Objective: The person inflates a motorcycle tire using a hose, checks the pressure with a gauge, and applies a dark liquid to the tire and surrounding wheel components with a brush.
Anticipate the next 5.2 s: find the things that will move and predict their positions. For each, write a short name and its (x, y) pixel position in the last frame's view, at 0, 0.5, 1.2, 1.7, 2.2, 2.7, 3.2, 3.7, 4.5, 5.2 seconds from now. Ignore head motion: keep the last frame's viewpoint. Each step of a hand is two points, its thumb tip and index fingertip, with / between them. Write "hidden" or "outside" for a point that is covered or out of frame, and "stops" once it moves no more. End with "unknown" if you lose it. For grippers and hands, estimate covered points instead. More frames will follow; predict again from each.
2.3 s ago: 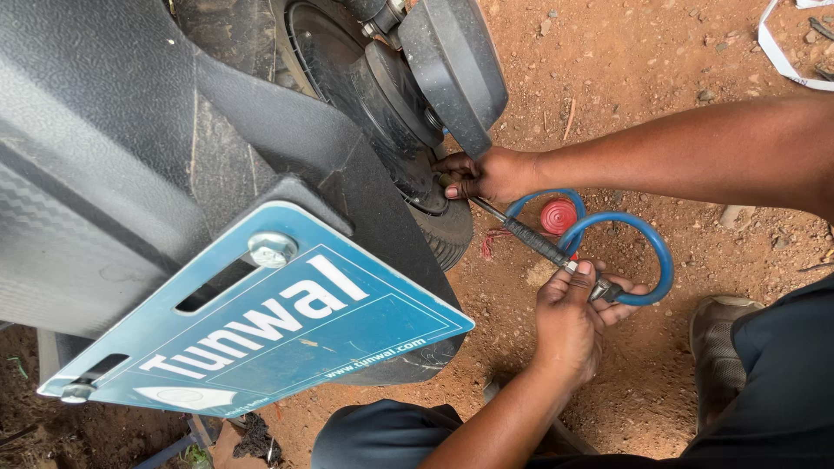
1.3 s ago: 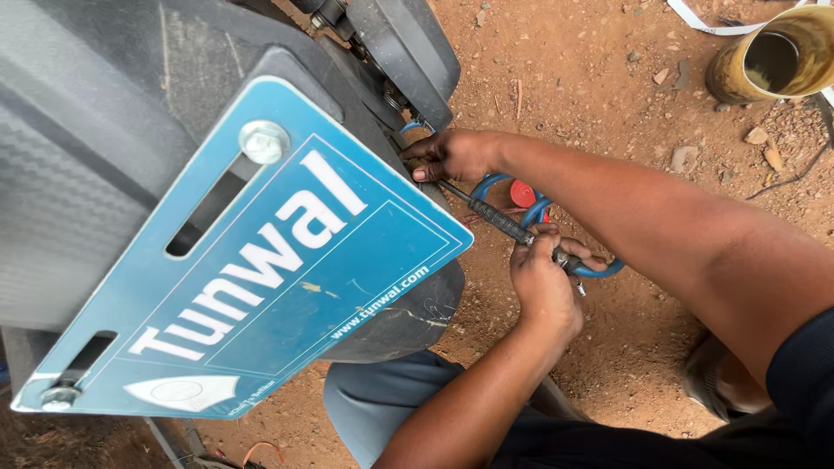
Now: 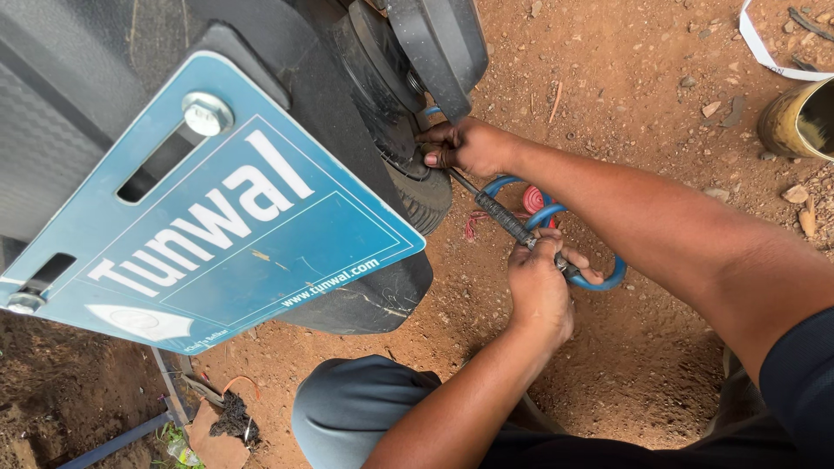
air inflator with blue coiled hose: (507, 220) (505, 218) (500, 218) (499, 218) (504, 223) (503, 223) (484, 217) stops
left hand: (554, 236)/(554, 231) (551, 235)/(554, 231) (547, 234)/(549, 230) (542, 235)/(548, 231) (554, 240)/(560, 236) (554, 237)/(565, 234) (522, 227)/(538, 227) (522, 226)/(538, 230) (524, 234)/(539, 237) (522, 236)/(538, 235)

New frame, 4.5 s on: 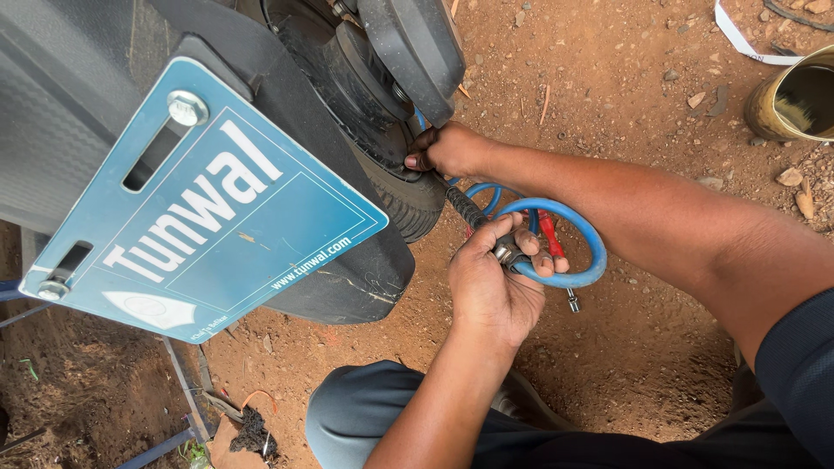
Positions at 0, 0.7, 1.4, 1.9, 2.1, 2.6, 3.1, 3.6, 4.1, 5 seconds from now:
air inflator with blue coiled hose: (473, 212) (472, 212) (472, 212) (473, 212) (474, 214) (473, 213) (473, 213) (473, 213) (472, 214) (485, 225)
left hand: (504, 216)/(518, 217) (503, 218)/(518, 215) (503, 218)/(519, 215) (505, 218)/(520, 216) (507, 218)/(521, 214) (506, 218)/(520, 217) (504, 220)/(519, 218) (505, 220)/(519, 219) (503, 222)/(516, 221) (518, 236)/(533, 231)

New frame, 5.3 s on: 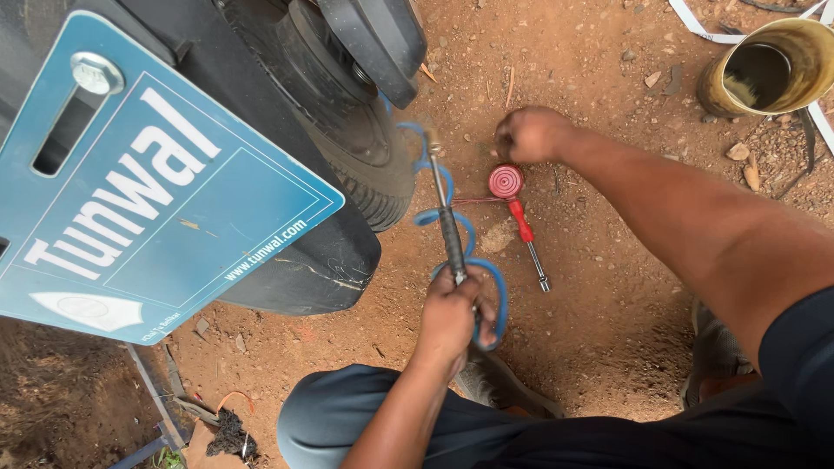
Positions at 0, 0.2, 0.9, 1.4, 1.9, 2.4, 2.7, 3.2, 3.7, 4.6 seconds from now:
air inflator with blue coiled hose: (452, 244) (453, 261) (441, 274) (475, 203) stops
red tire pressure gauge: (520, 219) (527, 226) (512, 223) (459, 251) (440, 226) (423, 225) (417, 220) (403, 214) (405, 214) (413, 212)
left hand: (475, 278)/(482, 273) (441, 296)/(430, 272) (467, 300)/(445, 278) (510, 295)/(509, 273) (543, 267)/(514, 243) (541, 271)/(490, 239) (531, 263)/(479, 244) (514, 252)/(472, 238) (524, 262)/(470, 247) (523, 256)/(475, 237)
right hand: (490, 158)/(495, 147) (531, 219)/(490, 207) (489, 192)/(474, 195) (441, 190)/(426, 207) (409, 134)/(417, 150) (415, 157)/(392, 145) (421, 158)/(390, 141) (404, 163)/(383, 150) (397, 164)/(383, 157) (398, 164)/(386, 160)

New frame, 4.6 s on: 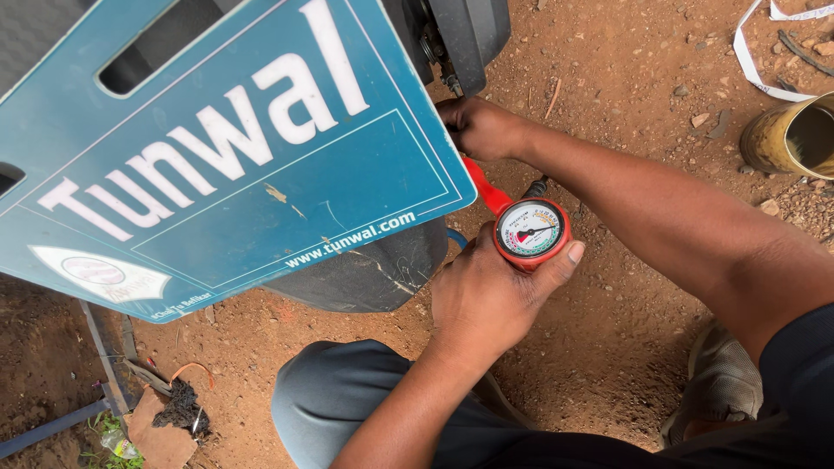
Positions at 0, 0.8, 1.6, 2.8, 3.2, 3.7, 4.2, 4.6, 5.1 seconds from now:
air inflator with blue coiled hose: (536, 190) (536, 190) (366, 237) hidden hidden hidden hidden hidden (374, 238)
red tire pressure gauge: (485, 189) (504, 189) (349, 298) (346, 308) (354, 289) stops
yellowish can of dark liquid: (792, 138) (792, 138) (791, 153) (609, 191) stops
small flat brush: hidden hidden hidden hidden hidden hidden (547, 143) (451, 82) (428, 123)
left hand: (583, 256)/(519, 230) (599, 263)/(526, 238) (349, 323)/(337, 279) (323, 283)/(311, 253) (298, 238)/(278, 207) (295, 204)/(270, 175) (320, 220)/(293, 194) stops
right hand: (432, 143)/(419, 136) (439, 144)/(417, 123) (693, 133)/(677, 92) (592, 205)/(591, 188) (597, 207)/(604, 199) (591, 200)/(592, 195) (556, 133)/(575, 135) (462, 85)/(456, 73) (437, 127)/(436, 113)

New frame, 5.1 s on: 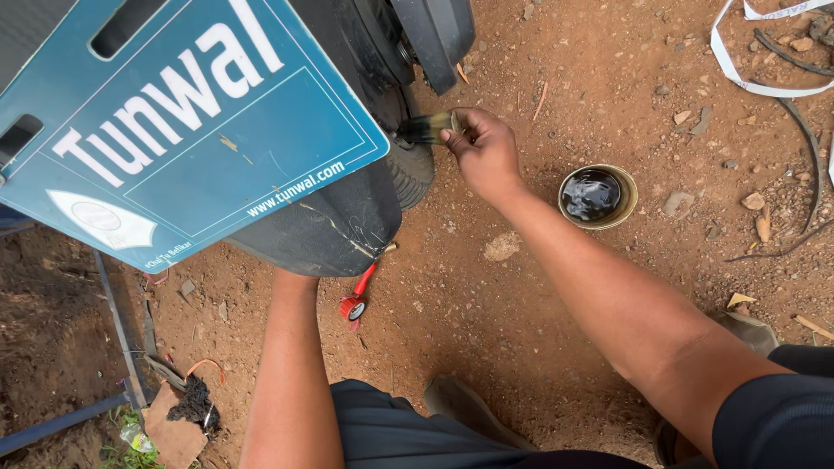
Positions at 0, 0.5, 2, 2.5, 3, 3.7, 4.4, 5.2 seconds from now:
left hand: (326, 216)/(302, 195) (323, 208)/(299, 188) (310, 221)/(294, 198) (329, 163)/(316, 144) (294, 160)/(288, 144) (323, 179)/(320, 156) (347, 196)/(338, 171) (327, 188)/(316, 161)
right hand: (442, 132)/(442, 119) (428, 116)/(444, 111) unknown

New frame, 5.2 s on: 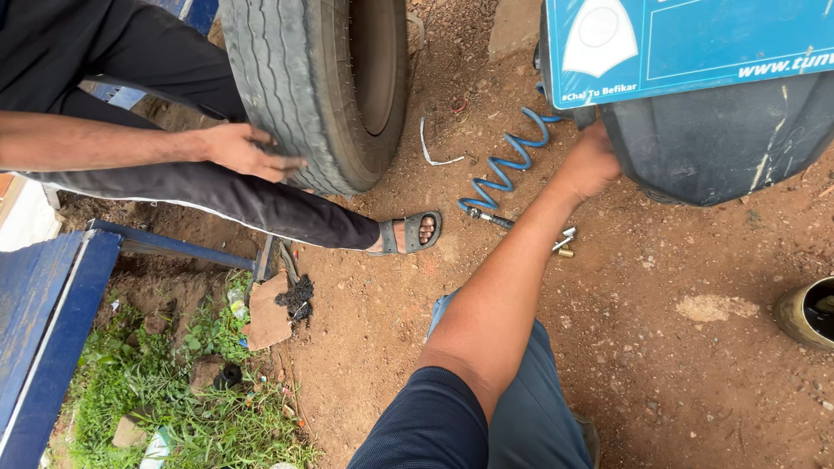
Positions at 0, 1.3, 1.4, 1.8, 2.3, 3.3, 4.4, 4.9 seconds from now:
small flat brush: hidden outside outside outside (833, 323) (817, 318) stops
left hand: (646, 153)/(643, 128) (664, 158)/(661, 132) (671, 177)/(665, 137) (663, 153)/(660, 133) (677, 169)/(668, 137) (643, 115)/(639, 100) (648, 186)/(649, 155) (650, 146)/(642, 125)
right hand: (591, 190)/(586, 178) (820, 313)/(815, 295) (829, 319)/(825, 300) outside outside (829, 331)/(816, 313) outside/(824, 316) (831, 335)/(826, 316)

